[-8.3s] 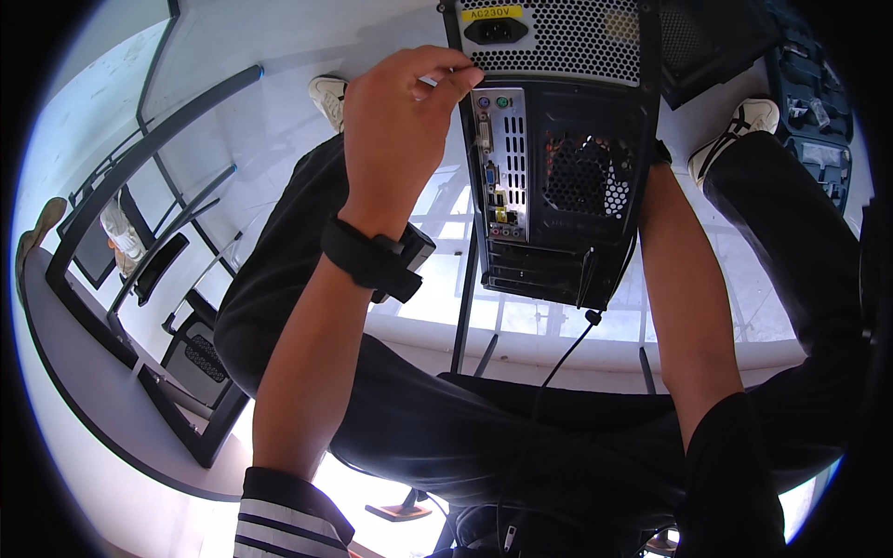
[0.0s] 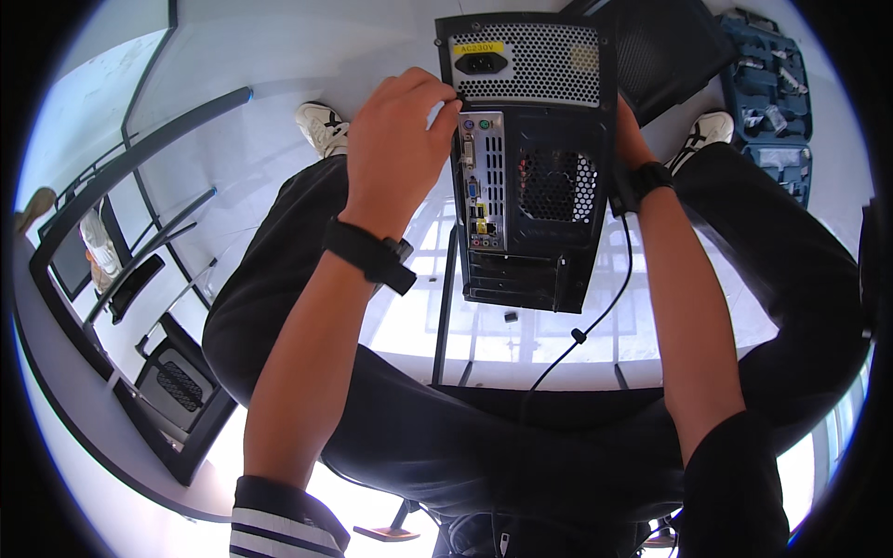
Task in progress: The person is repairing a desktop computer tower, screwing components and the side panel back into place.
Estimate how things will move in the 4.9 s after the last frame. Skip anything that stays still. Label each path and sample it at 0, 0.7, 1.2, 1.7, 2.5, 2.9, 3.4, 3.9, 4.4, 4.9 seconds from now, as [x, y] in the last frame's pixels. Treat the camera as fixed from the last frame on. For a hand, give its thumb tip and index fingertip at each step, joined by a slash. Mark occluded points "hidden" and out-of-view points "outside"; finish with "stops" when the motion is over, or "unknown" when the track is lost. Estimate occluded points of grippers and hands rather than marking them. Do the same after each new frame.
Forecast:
dark-handled screwdriver: hidden [496, 2] [380, 77] [386, 91] [393, 94] [396, 94] [403, 91] [406, 103] [403, 91] [398, 95]
left hand: [451, 103]/[446, 100] [547, 58]/[539, 14] [423, 66]/[428, 63] [419, 82]/[429, 77] [425, 91]/[433, 77] [429, 94]/[437, 79] [436, 70]/[432, 73] [431, 126]/[429, 90] [427, 87]/[399, 79] [423, 90]/[394, 91]
right hand: [602, 72]/[569, 85] outside [599, 44]/[616, 36] [617, 48]/[605, 12] [617, 42]/[618, 43] [621, 57]/[613, 21] [624, 52]/[616, 23] [618, 49]/[613, 21] [622, 48]/[618, 28] [604, 43]/[603, 22]

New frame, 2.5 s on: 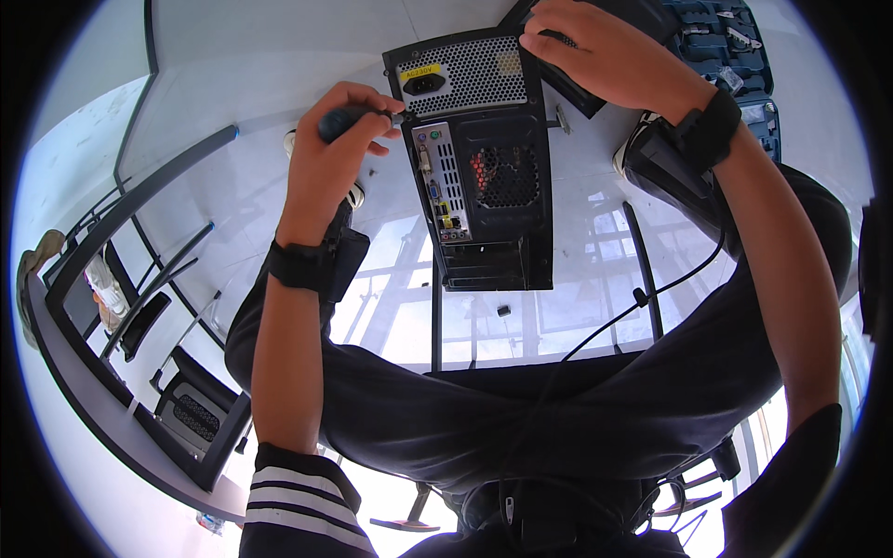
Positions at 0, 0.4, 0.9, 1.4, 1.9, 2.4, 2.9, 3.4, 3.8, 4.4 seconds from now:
left hand: [379, 117]/[385, 104] [383, 118]/[389, 105] [385, 98]/[384, 100] [388, 144]/[383, 115] [381, 113]/[359, 109] [378, 116]/[355, 119] [381, 130]/[381, 102] [354, 105]/[342, 115] [376, 110]/[359, 100] [379, 133]/[389, 98]
right hand: [534, 43]/[541, 42] [542, 55]/[537, 22] stops

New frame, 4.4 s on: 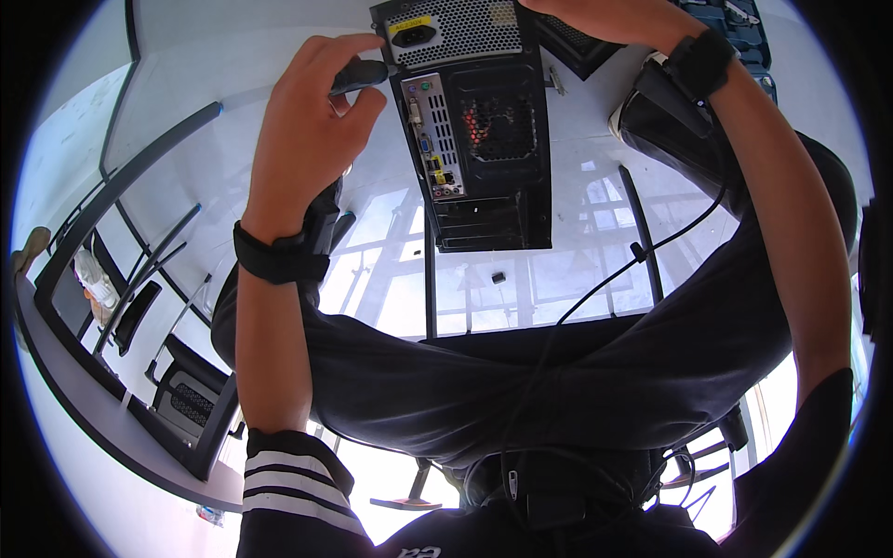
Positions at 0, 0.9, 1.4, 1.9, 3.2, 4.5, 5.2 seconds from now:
left hand: [369, 83]/[379, 47] [359, 68]/[343, 72] [360, 73]/[346, 60] [373, 75]/[362, 51] [357, 69]/[335, 57] [373, 84]/[362, 62] [379, 71]/[359, 75]

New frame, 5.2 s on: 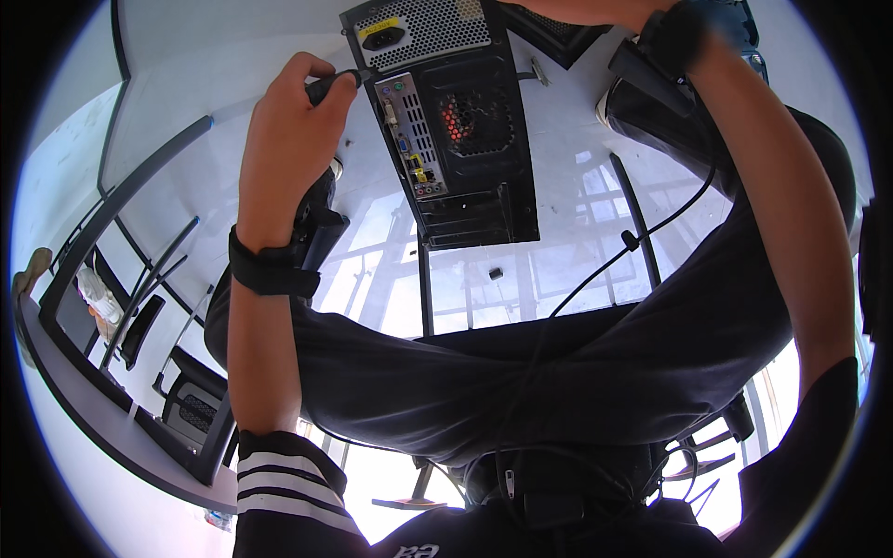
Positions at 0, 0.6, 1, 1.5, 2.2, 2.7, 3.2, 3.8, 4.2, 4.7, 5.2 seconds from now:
dark-handled screwdriver: [335, 86] [327, 89] [330, 88] [332, 89] [333, 87] [337, 87] [335, 90] [318, 89] [353, 46] [444, 46] [448, 46]
left hand: [347, 78]/[330, 84] [345, 76]/[320, 76] [346, 82]/[326, 81] [352, 80]/[329, 85] [350, 85]/[328, 83] [346, 90]/[334, 77] [348, 91]/[337, 75] [332, 86]/[321, 76] [359, 40]/[350, 29] [456, 50]/[450, 32] [462, 49]/[456, 34]
right hand: outside outside outside outside outside outside outside outside outside [527, 5]/[523, 2] [524, 2]/[519, 1]

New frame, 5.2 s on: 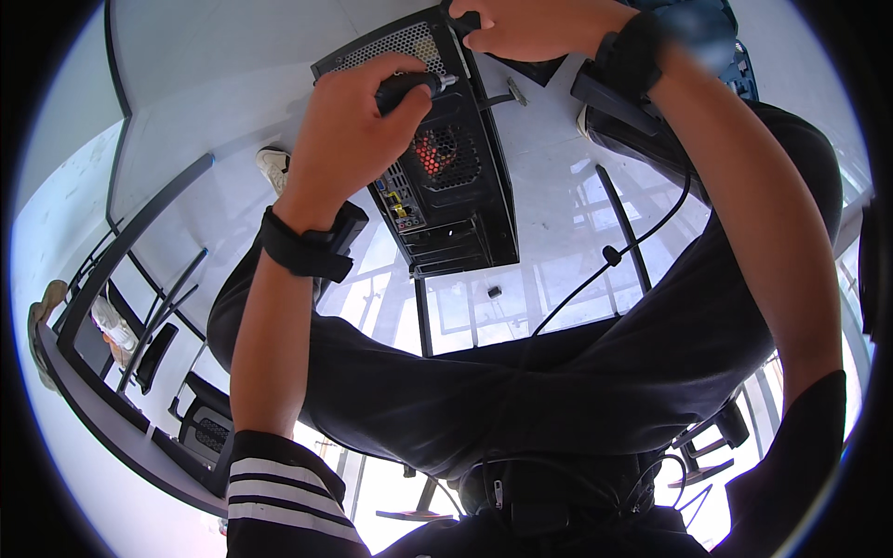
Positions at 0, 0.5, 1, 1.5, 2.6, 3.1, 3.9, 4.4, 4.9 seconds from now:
black desktop computer tower: [424, 145] [424, 146] [426, 147] [427, 146] [440, 154] [436, 156] [436, 157] [433, 159] [427, 162]
dark-handled screwdriver: [410, 89] [408, 88] [409, 77] [417, 87] [418, 71] [416, 63] [416, 63] [420, 73] [413, 69]
left hand: [422, 92]/[418, 75] [418, 90]/[406, 65] [424, 92]/[403, 64] [436, 99]/[408, 74] [425, 75]/[416, 53] [413, 72]/[409, 42] [407, 81]/[414, 38] [411, 86]/[414, 45] [423, 73]/[406, 54]
right hand: [480, 34]/[479, 30] [482, 35]/[483, 30] [486, 32]/[484, 28] [475, 30]/[475, 22] [457, 90]/[437, 76] [448, 95]/[432, 66] [447, 99]/[412, 61] [454, 91]/[399, 50] [450, 109]/[399, 62]

